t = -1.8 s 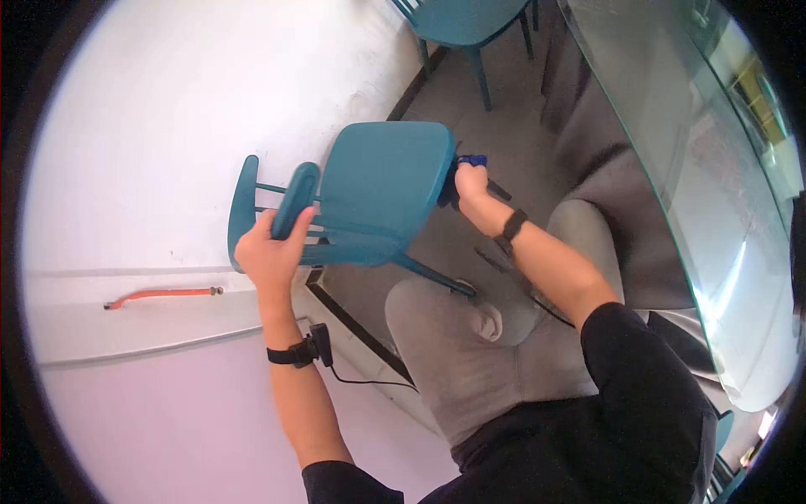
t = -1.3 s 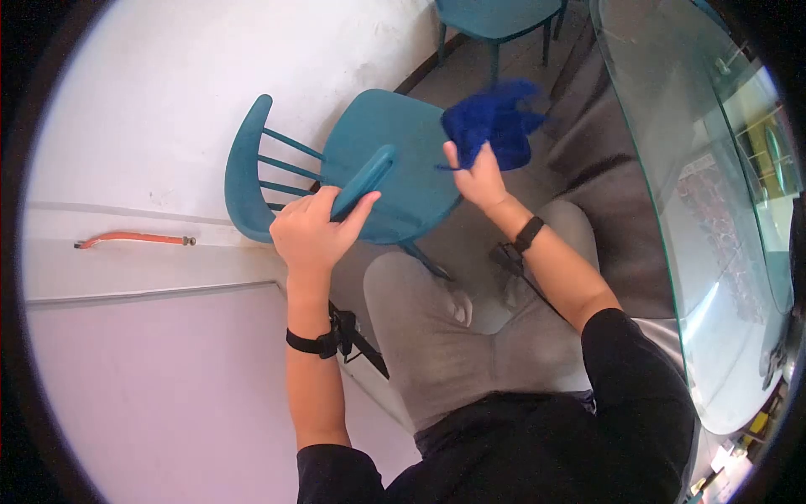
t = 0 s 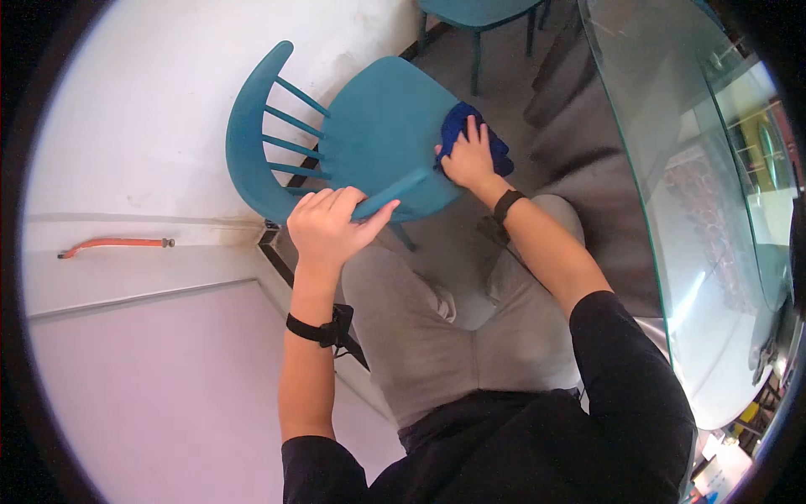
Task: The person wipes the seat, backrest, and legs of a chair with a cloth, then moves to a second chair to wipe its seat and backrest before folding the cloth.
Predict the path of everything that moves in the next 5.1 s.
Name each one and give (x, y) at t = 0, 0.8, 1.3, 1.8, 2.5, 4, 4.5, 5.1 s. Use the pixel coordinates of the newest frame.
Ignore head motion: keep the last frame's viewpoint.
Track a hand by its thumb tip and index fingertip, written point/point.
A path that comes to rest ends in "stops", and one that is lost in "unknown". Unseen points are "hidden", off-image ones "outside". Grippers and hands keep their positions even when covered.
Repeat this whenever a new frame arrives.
teal spindle-back chair: (371, 145) (325, 160) (324, 120) (328, 134) (325, 161) (323, 134) (324, 136) (320, 177)
dark blue cloth: (474, 136) (370, 137) (349, 154) (399, 89) (453, 160) (388, 93) (372, 169) (434, 177)
left hand: (389, 201)/(358, 207) (373, 222)/(354, 212) (351, 201)/(353, 210) (364, 203)/(349, 205) (349, 228)/(317, 238) (325, 248)/(297, 237) (312, 237)/(296, 233) (301, 234)/(287, 237)
right hand: (443, 151)/(462, 140) (371, 151)/(387, 131) (344, 196)/(346, 177) (408, 114)/(412, 89) (441, 181)/(465, 166) (361, 131)/(368, 119) (371, 222)/(363, 203) (458, 203)/(455, 173)

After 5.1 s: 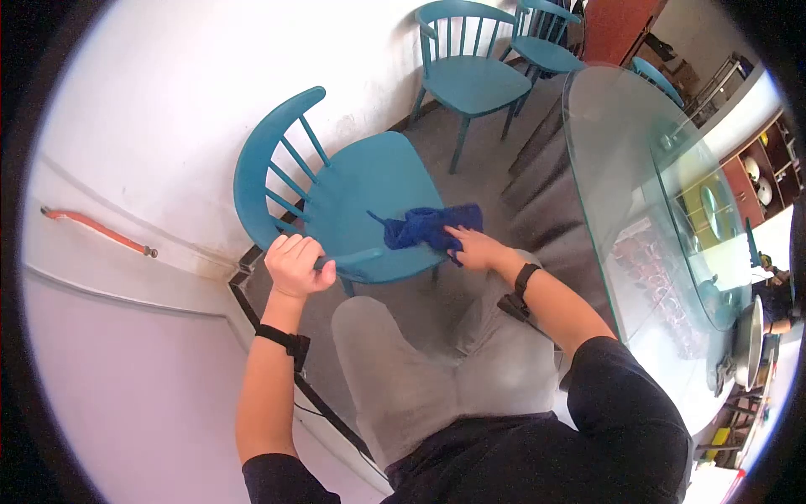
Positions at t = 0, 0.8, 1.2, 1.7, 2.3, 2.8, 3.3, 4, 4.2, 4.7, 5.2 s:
teal spindle-back chair: (353, 208) (335, 216) (323, 220) (320, 235) (306, 247) stops
dark blue cloth: (431, 228) (406, 220) (405, 249) (424, 259) (436, 266) (510, 234) (529, 219) (504, 213) (503, 217) (532, 225) (541, 219)
left hand: (336, 255)/(315, 259) (275, 223)/(265, 230) (257, 238)/(255, 245) (255, 278)/(254, 290) (290, 320)/(279, 309) (623, 294)/(619, 218) (516, 179)/(507, 173) (473, 194)/(509, 202) (485, 196)/(506, 206) (530, 195)/(540, 207) (544, 199)/(548, 210)
right hand: (451, 252)/(448, 226) (416, 237)/(427, 224) (406, 244)/(402, 259) (413, 250)/(415, 261) (428, 242)/(422, 262) (516, 210)/(499, 222) (525, 205)/(518, 214) (487, 237)/(497, 214) (498, 223)/(500, 211) (551, 208)/(528, 213) (561, 212)/(537, 214)

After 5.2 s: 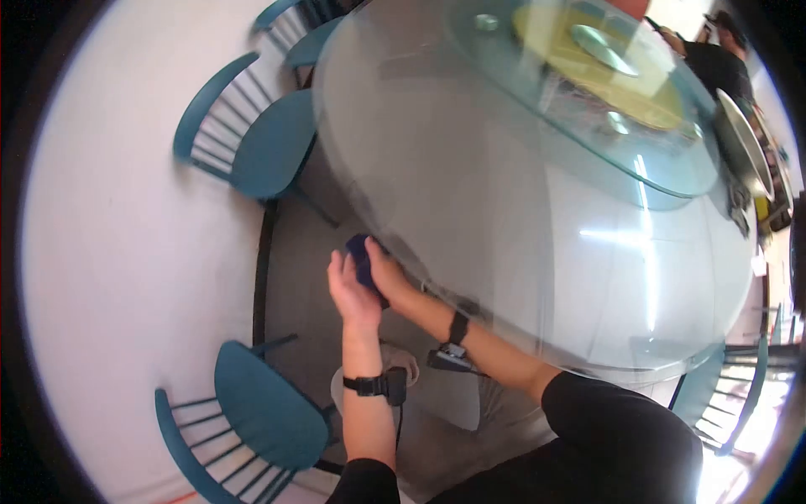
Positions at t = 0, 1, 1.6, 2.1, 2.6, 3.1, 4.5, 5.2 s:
dark blue cloth: (361, 261) (359, 265) (360, 266) (376, 277) (378, 264) (367, 239) (357, 190) (353, 207)
teal spindle-back chair: (267, 141) (267, 141) (267, 141) (267, 141) (267, 141) (287, 168) (297, 228) (297, 235)
left hand: (332, 254)/(362, 241) (320, 261)/(350, 246) (323, 259)/(352, 245) (269, 195)/(283, 205) (271, 185)/(281, 185) (285, 237)/(290, 239) (362, 255)/(360, 255) (373, 264)/(361, 266)
right hand: (369, 237)/(360, 252) (358, 246)/(352, 262) (361, 245)/(356, 265) (386, 245)/(386, 258) (419, 247)/(410, 248) (374, 204)/(360, 217) (369, 166)/(350, 165) (348, 243)/(354, 229)

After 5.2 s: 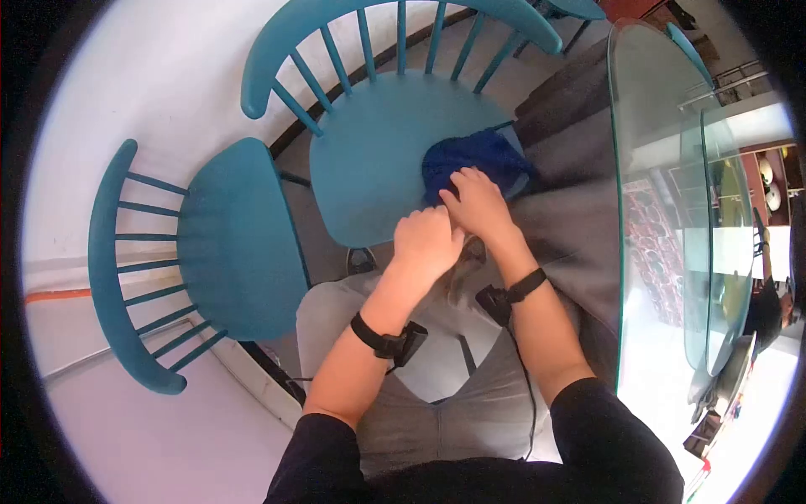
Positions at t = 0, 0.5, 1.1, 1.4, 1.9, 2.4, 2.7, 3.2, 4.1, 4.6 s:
dark blue cloth: (476, 163) (480, 158) (482, 170) (481, 172) (488, 163) (454, 178) (469, 178) (469, 166) (431, 189) (433, 182)
left hand: (457, 234)/(439, 225) (338, 149)/(421, 114) (332, 155)/(405, 123) (334, 162)/(390, 141) (349, 156)/(402, 147) (366, 164)/(421, 170) (375, 159)/(435, 166) (410, 162)/(425, 162) (438, 204)/(421, 181) (424, 189)/(433, 183)
right hand: (442, 192)/(455, 182) (486, 140)/(439, 145) (438, 165)/(427, 164) (442, 161)/(434, 162) (473, 146)/(452, 139) (405, 213)/(389, 202) (416, 196)/(405, 176) (465, 164)/(473, 140) (434, 183)/(441, 152) (428, 206)/(430, 179)

